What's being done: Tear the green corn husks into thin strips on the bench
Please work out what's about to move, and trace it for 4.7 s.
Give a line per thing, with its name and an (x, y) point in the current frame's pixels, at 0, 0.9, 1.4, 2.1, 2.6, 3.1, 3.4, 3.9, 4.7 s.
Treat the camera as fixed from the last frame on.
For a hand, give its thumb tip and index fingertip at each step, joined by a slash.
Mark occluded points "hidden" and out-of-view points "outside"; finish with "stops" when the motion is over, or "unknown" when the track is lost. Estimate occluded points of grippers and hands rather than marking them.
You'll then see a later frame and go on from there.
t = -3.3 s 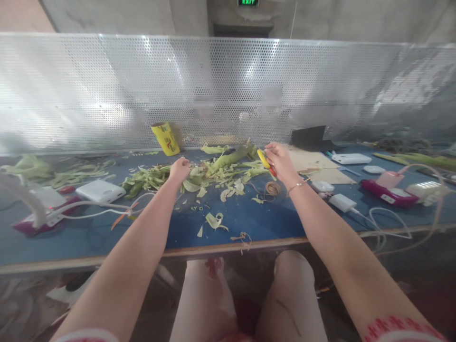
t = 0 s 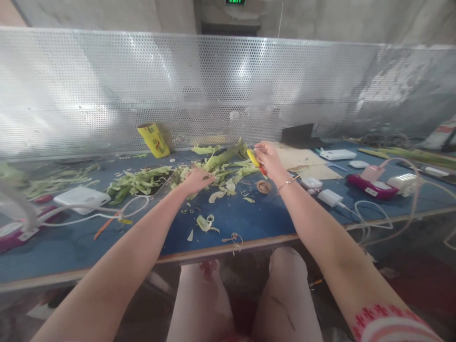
yellow and red scissors: (258, 163) (258, 164) (257, 163) (259, 162) (263, 160) (253, 168) (249, 173) (247, 179) (246, 181)
bunch of green corn husk strips: hidden hidden hidden hidden (240, 170) (204, 169) (205, 168) (206, 168) hidden
left hand: (214, 179)/(211, 182) (197, 168)/(207, 160) (225, 193)/(226, 177) (228, 184)/(235, 170) (246, 167)/(246, 169) (207, 175)/(205, 166) (205, 174)/(209, 163) (209, 166)/(210, 166) unknown
right hand: (253, 149)/(257, 149) (253, 149)/(257, 149) (253, 149)/(256, 149) (257, 146)/(261, 146) (261, 144)/(264, 144) unknown

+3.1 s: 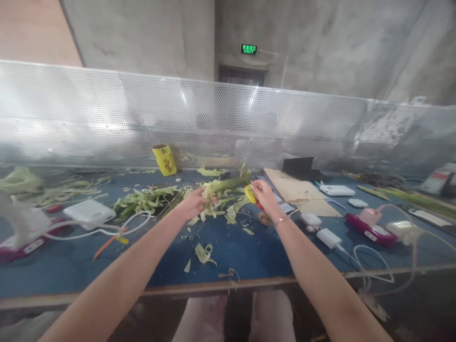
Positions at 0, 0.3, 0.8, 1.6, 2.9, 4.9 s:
yellow and red scissors: (256, 198) (251, 202) (249, 208) (248, 209) (249, 209) hidden

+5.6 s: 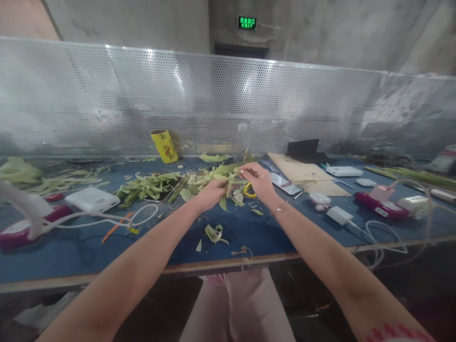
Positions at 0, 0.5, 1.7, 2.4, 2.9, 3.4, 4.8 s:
bunch of green corn husk strips: (225, 181) (224, 183) (223, 181) (224, 179) (225, 183) (221, 186) (220, 190)
left hand: (239, 190)/(240, 188) (236, 185)/(235, 191) (234, 182)/(233, 188) (235, 186)/(235, 189) (236, 188)/(237, 183) (234, 178)/(228, 192) (233, 180)/(231, 182)
right hand: (242, 171)/(241, 170) (236, 178)/(236, 176) (236, 177)/(234, 175) (233, 180)/(232, 180) (232, 180)/(236, 182) (232, 181)/(235, 184) (234, 183)/(235, 182)

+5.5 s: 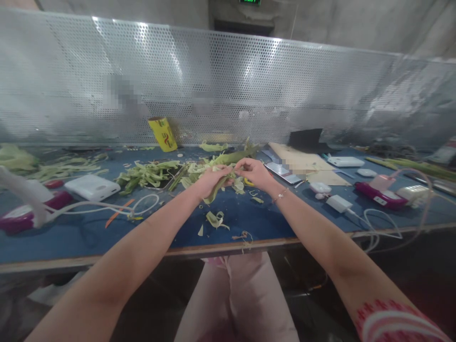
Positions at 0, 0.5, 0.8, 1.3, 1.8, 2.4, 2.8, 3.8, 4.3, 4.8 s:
bunch of green corn husk strips: (221, 180) (219, 179) (218, 178) (213, 178) (216, 179) (214, 185) (215, 188) (215, 181) stops
left hand: (234, 167)/(232, 172) (236, 173)/(232, 174) (230, 168)/(226, 168) (226, 167)/(221, 169) (229, 170)/(225, 173) (233, 179)/(231, 180) (236, 183)/(235, 184) (230, 176)/(229, 175) (230, 171)/(226, 172) (227, 173)/(226, 171)
right hand: (235, 173)/(236, 171) (234, 173)/(235, 171) (236, 175)/(233, 170) (233, 179)/(234, 181) (243, 159)/(244, 162) (251, 152)/(253, 157) (257, 148)/(259, 152) (246, 155)/(249, 159) (242, 166)/(244, 168) (231, 192)/(230, 194)

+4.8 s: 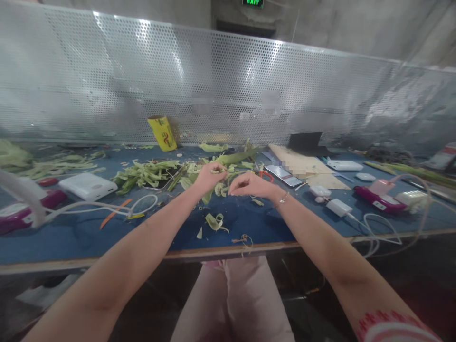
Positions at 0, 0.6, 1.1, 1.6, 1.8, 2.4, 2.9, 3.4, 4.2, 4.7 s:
bunch of green corn husk strips: (213, 183) (213, 185) (215, 175) (219, 174) (220, 176) (225, 177) stops
left hand: (227, 174)/(226, 173) (227, 175)/(227, 174) (222, 162)/(221, 164) (225, 165)/(225, 164) (227, 165)/(225, 165) (231, 167)/(229, 167) (233, 165)/(228, 166) (233, 167)/(229, 167) stops
right hand: (231, 194)/(230, 196) (229, 198)/(226, 199) (247, 178)/(250, 180) (246, 179)/(248, 181) (246, 178)/(246, 180) (239, 173)/(237, 169) (240, 173)/(235, 174) (239, 166)/(238, 166) (237, 168)/(234, 171) (238, 169)/(236, 171)

